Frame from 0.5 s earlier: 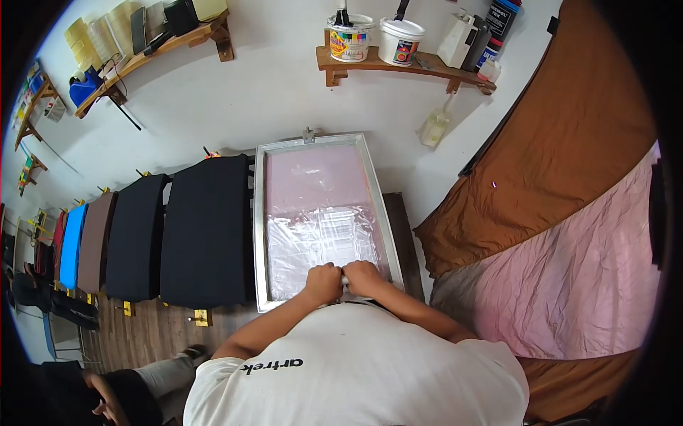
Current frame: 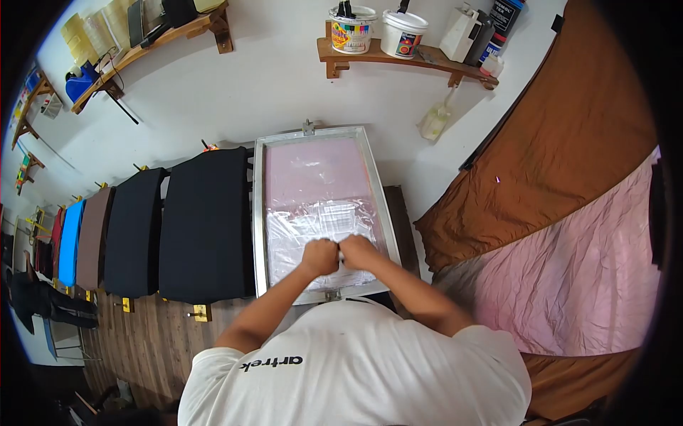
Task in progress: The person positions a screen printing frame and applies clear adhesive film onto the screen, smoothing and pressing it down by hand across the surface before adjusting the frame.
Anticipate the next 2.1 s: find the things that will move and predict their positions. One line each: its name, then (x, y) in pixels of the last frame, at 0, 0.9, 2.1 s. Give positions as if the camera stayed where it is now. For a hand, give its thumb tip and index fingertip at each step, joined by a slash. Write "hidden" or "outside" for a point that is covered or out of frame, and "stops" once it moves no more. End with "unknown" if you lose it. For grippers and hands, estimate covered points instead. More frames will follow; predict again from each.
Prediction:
small gray-handled squeegee: (340, 256) (343, 267) (343, 274)
left hand: (334, 260)/(330, 257) (338, 276)/(333, 272) (336, 279)/(332, 275)
right hand: (349, 259)/(346, 253) (351, 274)/(351, 267) (352, 280)/(351, 274)

